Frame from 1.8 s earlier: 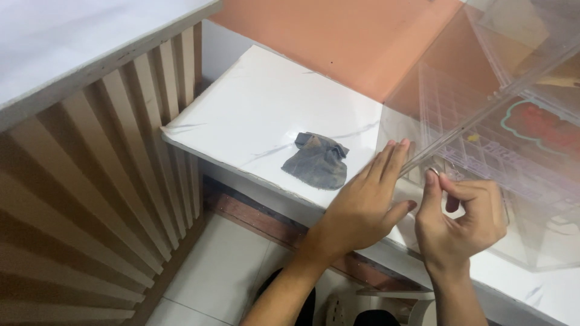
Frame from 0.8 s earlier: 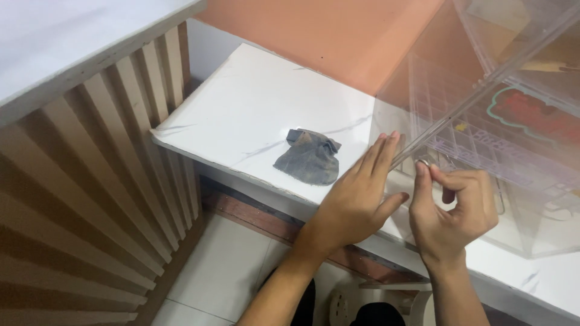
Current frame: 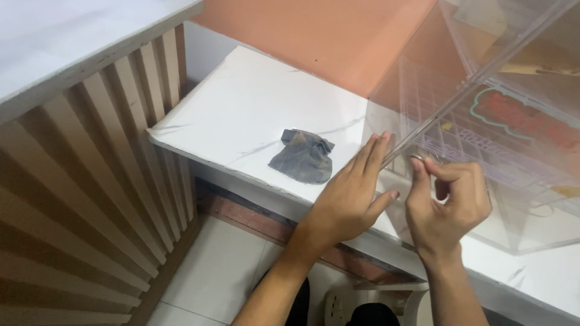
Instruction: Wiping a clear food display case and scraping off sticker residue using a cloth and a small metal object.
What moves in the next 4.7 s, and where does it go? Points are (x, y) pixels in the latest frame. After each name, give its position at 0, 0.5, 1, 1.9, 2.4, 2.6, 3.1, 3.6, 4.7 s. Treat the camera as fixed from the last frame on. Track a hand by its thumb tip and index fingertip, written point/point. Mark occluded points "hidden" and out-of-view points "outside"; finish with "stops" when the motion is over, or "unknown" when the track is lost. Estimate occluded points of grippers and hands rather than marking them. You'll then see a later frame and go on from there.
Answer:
small metal coin: (417, 158) (420, 152) (416, 155) (417, 160) (411, 163) (397, 166) (406, 158) (404, 158) (413, 152)
right hand: (415, 163)/(427, 174) (426, 155)/(434, 164) (423, 156)/(432, 167) (423, 162)/(433, 171) (422, 159)/(431, 176) (414, 160)/(420, 174) (420, 158)/(428, 170) stops

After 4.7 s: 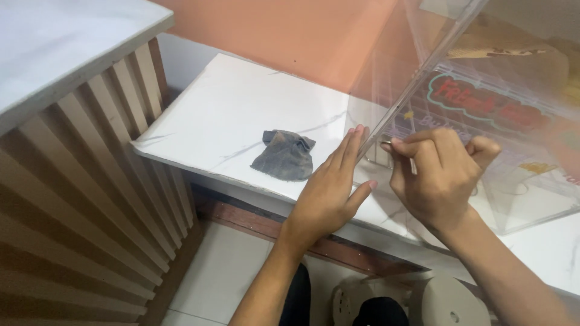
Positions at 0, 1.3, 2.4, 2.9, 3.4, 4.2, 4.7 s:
gray cloth: (284, 156) (284, 156) (371, 177) (326, 153) (319, 168) stops
small metal coin: (386, 143) (417, 197) (418, 198) (413, 193) (421, 185) (400, 160) (402, 162)
left hand: (374, 183)/(355, 126) (371, 174)/(359, 141) (392, 183)/(396, 170) (351, 158)/(351, 143) (396, 165)/(387, 122) (382, 169)/(381, 126) (367, 171)/(380, 128)
right hand: (392, 144)/(401, 157) (415, 200)/(431, 211) (416, 197)/(432, 207) (412, 196)/(426, 208) (417, 182)/(432, 192) (402, 163)/(410, 176) (402, 161)/(410, 177)

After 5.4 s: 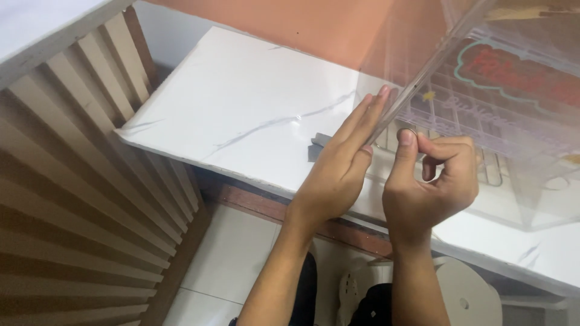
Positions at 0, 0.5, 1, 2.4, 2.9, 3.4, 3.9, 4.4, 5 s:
small metal coin: (407, 132) (403, 132) (406, 132) (475, 204) (444, 206) (441, 205) (490, 207) (576, 230) (560, 238)
left hand: (367, 149)/(390, 90) (364, 154)/(387, 92) (366, 151)/(390, 91) (397, 154)/(401, 111) (407, 142)/(390, 105) (405, 146)/(388, 103) (406, 149)/(392, 103) (419, 161)/(395, 116) (426, 171)/(404, 122)
right hand: (405, 131)/(414, 154) (403, 135)/(412, 154) (408, 128)/(421, 149) (481, 206)/(488, 217) (442, 208)/(453, 222) (441, 207)/(450, 221) (491, 209)/(497, 215) outside/(568, 247) (575, 239)/(549, 249)

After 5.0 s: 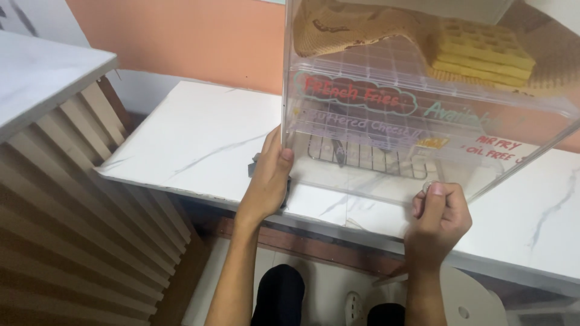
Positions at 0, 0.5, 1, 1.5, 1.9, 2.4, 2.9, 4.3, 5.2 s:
small metal coin: (428, 187) (425, 185) (452, 189) (450, 192) (425, 187) (382, 160) (384, 158) (377, 154) (372, 148)
left hand: (285, 150)/(293, 121) (296, 154)/(292, 119) (299, 154)/(291, 120) (300, 155)/(291, 119) (302, 154)/(291, 119) (304, 156)/(288, 116) (308, 158)/(284, 117) stops
right hand: (436, 185)/(423, 198) (433, 184)/(422, 196) (460, 189)/(448, 188) (457, 191)/(450, 188) (426, 187)/(438, 184) (383, 165)/(393, 163) (379, 164)/(388, 164) (377, 158)/(383, 160) (383, 149)/(378, 150)

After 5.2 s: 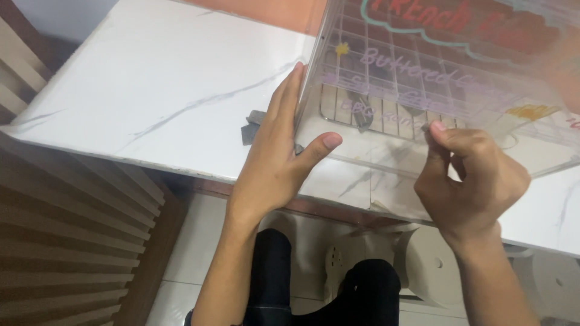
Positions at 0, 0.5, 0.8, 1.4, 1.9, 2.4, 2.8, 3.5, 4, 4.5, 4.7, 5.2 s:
small metal coin: (428, 129) (421, 130) (428, 127) (417, 124) (455, 145) hidden hidden hidden hidden (447, 147) (446, 139) (432, 143)
left hand: (345, 140)/(298, 67) (343, 141)/(296, 67) (343, 140)/(297, 69) (341, 136)/(294, 68) (342, 145)/(295, 71) (355, 138)/(315, 73) (359, 137)/(314, 74) (357, 139)/(309, 79) (355, 136)/(306, 78) (348, 139)/(308, 79) (347, 138)/(305, 77) (344, 145)/(292, 76)
right hand: (442, 129)/(443, 134) (437, 136)/(440, 138) (437, 132)/(445, 144) (429, 129)/(432, 140) (459, 146)/(487, 147) (446, 148)/(460, 147) (443, 151)/(452, 148) (441, 151)/(450, 148) (437, 152)/(445, 150) (444, 150)/(459, 147) (438, 149)/(458, 146) (417, 147)/(437, 150)

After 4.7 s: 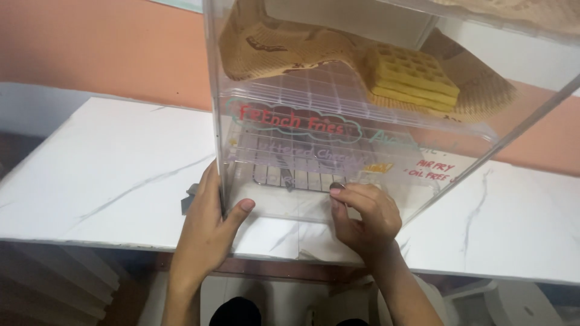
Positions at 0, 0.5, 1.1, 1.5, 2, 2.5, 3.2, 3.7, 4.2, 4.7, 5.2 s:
small metal coin: (336, 187) (331, 191) (326, 193) (328, 193) (339, 189) (337, 182) (346, 181) (376, 202) (352, 203) (337, 183) (349, 176)
left hand: (256, 196)/(228, 152) (257, 202)/(218, 152) (259, 205)/(216, 152) (257, 204)/(220, 155) (260, 206)/(219, 153) (266, 203)/(219, 152) (269, 202)/(222, 149) (267, 199)/(226, 151) (254, 190)/(224, 147) (262, 197)/(223, 148) (271, 204)/(219, 147)
right hand: (336, 196)/(341, 193) (324, 195)/(334, 196) (325, 184)/(335, 194) (331, 191)/(337, 193) (333, 185)/(345, 191) (334, 183)/(344, 190) (338, 183)/(350, 190) (361, 199)/(370, 197) (347, 200)/(364, 218) (344, 185)/(354, 186) (346, 184)/(357, 184)

